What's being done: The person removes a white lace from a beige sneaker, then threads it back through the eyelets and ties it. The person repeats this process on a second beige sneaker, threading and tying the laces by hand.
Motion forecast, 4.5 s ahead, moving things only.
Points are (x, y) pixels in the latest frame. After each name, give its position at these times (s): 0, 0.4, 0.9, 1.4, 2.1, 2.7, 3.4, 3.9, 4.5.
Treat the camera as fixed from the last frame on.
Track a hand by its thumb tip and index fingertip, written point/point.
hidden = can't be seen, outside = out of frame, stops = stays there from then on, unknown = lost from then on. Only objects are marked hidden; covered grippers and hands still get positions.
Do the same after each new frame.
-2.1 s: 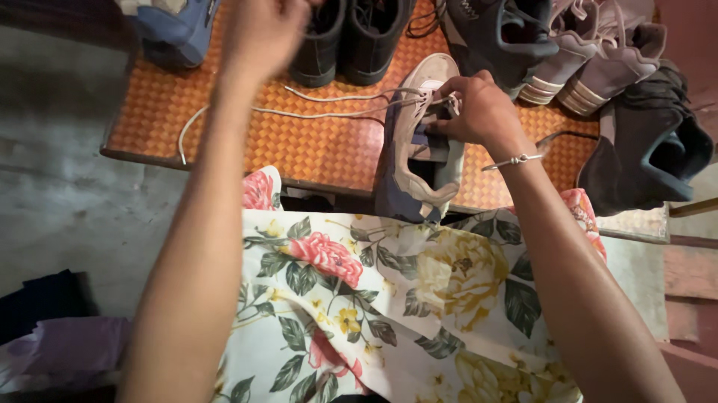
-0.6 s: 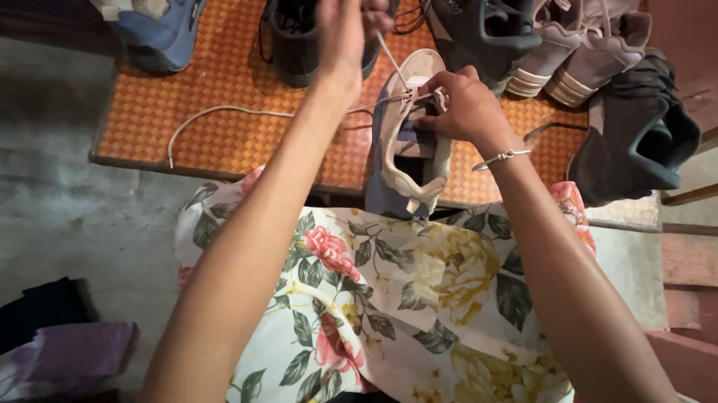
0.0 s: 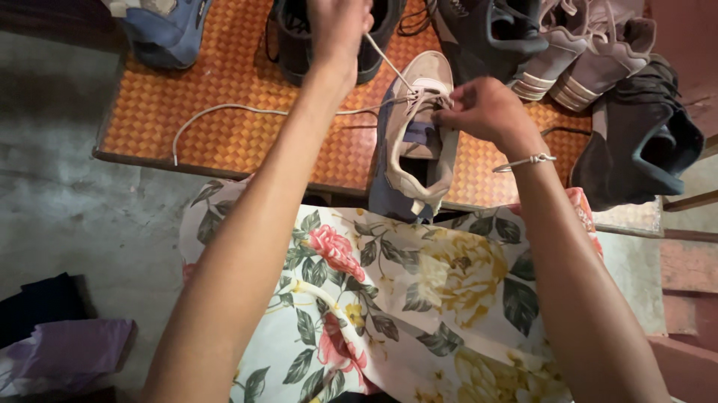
beige sneaker with blue sole: (417, 137) (435, 139) (432, 139) (423, 140) (425, 141) (431, 141) (431, 142) (430, 143) (423, 143)
white shoelace: (413, 94) (433, 93) (435, 91) (438, 100) stops
left hand: outside (446, 87)/(445, 83) (440, 98)/(443, 87) (449, 112)/(454, 84) (445, 102)/(449, 92) (439, 96)/(438, 88) (436, 102)/(432, 100) (445, 108)/(442, 100) (430, 117)/(435, 71)
right hand: (441, 121)/(457, 109) (465, 112)/(462, 106) (463, 113)/(455, 102) (456, 112)/(455, 106) (457, 111)/(456, 106) (467, 111)/(459, 113) (463, 108)/(456, 111) (468, 109)/(465, 117) (477, 89)/(468, 104)

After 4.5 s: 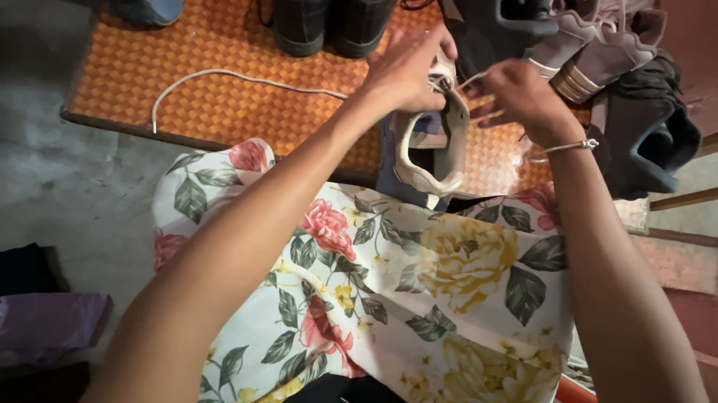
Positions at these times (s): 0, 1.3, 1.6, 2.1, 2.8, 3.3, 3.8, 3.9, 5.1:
white shoelace: (445, 82) (431, 83) (428, 80) (436, 81) (440, 78) (441, 74) (448, 84) (449, 89) (438, 86)
left hand: (435, 101)/(444, 52) (417, 77)/(418, 67) (417, 75)/(422, 65) (414, 79)/(429, 72) (424, 80)/(430, 69) (445, 82)/(427, 59) (421, 89)/(416, 63) (419, 95)/(411, 80) (402, 94)/(401, 84)
right hand: (485, 74)/(474, 90) (488, 69)/(500, 61) (436, 78)/(440, 66) (481, 61)/(468, 76) (499, 46)/(481, 67) (471, 102)/(464, 110) (586, 52)/(586, 68) (626, 39)/(620, 48) (564, 40)/(550, 20)

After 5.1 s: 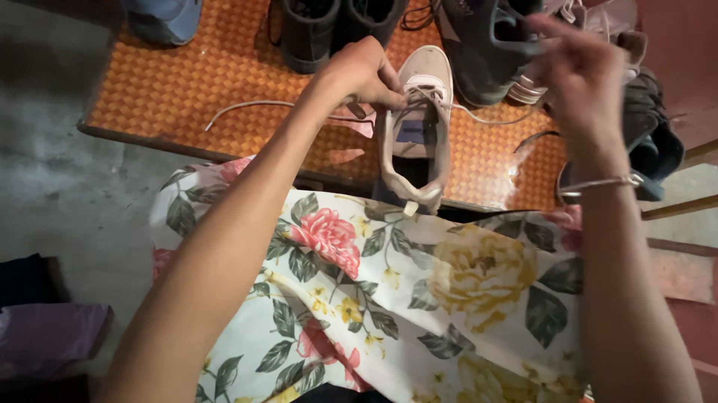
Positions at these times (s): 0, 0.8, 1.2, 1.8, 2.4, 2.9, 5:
white shoelace: (432, 97) (414, 98) (412, 93) (415, 90) (407, 99) hidden hidden
left hand: (397, 106)/(396, 96) (406, 99)/(403, 90) (406, 94)/(404, 91) (399, 95)/(404, 87) (361, 43)/(362, 43) unknown
right hand: (553, 53)/(539, 34) (418, 104)/(425, 101) (415, 104)/(425, 97) (417, 101)/(420, 101) (418, 124)/(434, 93) (427, 118)/(431, 67) (434, 123)/(450, 85)

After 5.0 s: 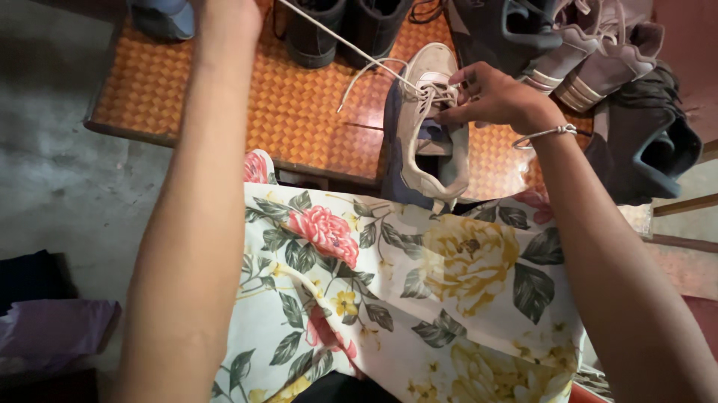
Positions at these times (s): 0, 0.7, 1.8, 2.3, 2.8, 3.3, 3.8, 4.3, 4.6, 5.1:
right hand: (442, 121)/(458, 83) (457, 120)/(462, 118) (470, 120)/(460, 113) (466, 118)/(459, 114) (468, 101)/(459, 108) (608, 66)/(591, 67) (677, 45)/(658, 43) (458, 51)/(457, 52) (441, 89)/(445, 85) (430, 106)/(447, 102)

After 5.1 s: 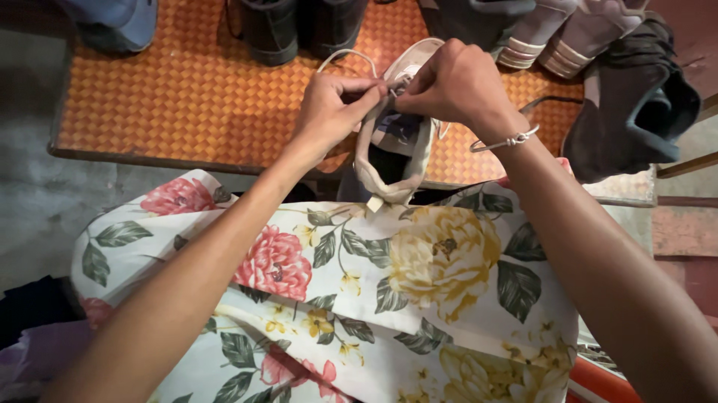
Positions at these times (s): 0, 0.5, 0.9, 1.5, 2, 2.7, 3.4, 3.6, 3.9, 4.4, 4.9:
beige sneaker with blue sole: (399, 124) (397, 128) (394, 128) (395, 129) (407, 134) (409, 131) (413, 134) (411, 130) (411, 131) (415, 130) (417, 127)
white shoelace: (402, 87) (403, 92) (408, 94) (408, 91) (408, 97) (418, 105) (428, 115) (430, 116) (431, 116) (438, 111) (442, 105)
left hand: (382, 90)/(387, 84) (389, 102)/(392, 92) (352, 98)/(359, 86) outside/(368, 2) (434, 35)/(421, 45) (403, 124)/(398, 112) (422, 116)/(422, 111) (417, 119)/(415, 114) (427, 121)/(423, 114) (439, 117)/(429, 104) (407, 126)/(422, 62)
right hand: (401, 101)/(419, 94) (415, 96)/(429, 92) (490, 95)/(508, 78) (426, 120)/(449, 95) (456, 119)/(459, 92) (453, 116)/(444, 106) (455, 111)/(449, 106) (454, 112)/(457, 102) (453, 115)/(468, 94) (455, 114)/(452, 103) (507, 111)/(511, 108)

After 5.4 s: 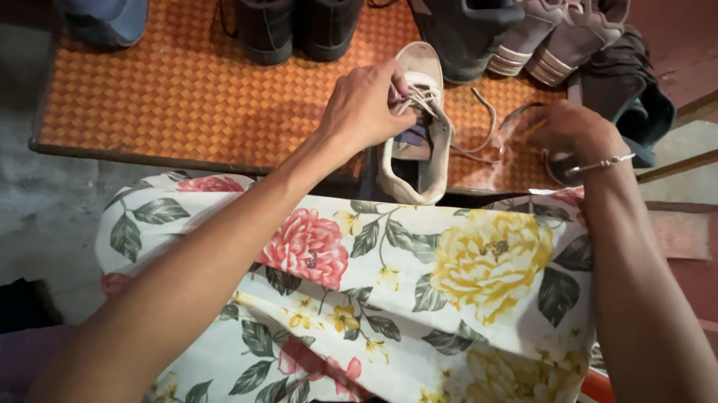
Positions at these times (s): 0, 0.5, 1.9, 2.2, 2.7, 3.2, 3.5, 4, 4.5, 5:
white shoelace: (429, 103) (428, 95) (426, 100) (426, 100) (430, 96) (420, 90) (418, 88) (415, 87) (419, 91) (410, 87)
left hand: (412, 113)/(398, 87) (405, 102)/(402, 99) (398, 109)/(397, 106) (399, 109)/(397, 105) (398, 110)/(399, 100) (400, 106)/(399, 99) (400, 103)/(397, 99) (402, 104)/(397, 101) (401, 98)/(398, 100) (386, 49)/(389, 66)
right hand: (520, 138)/(525, 136) (481, 106)/(503, 99) (442, 63)/(449, 95) (465, 46)/(462, 55) (457, 40)/(455, 66) (427, 104)/(424, 104) (421, 98)/(424, 95) (411, 102)/(420, 95) (413, 106)/(428, 91) (410, 113)/(435, 75)

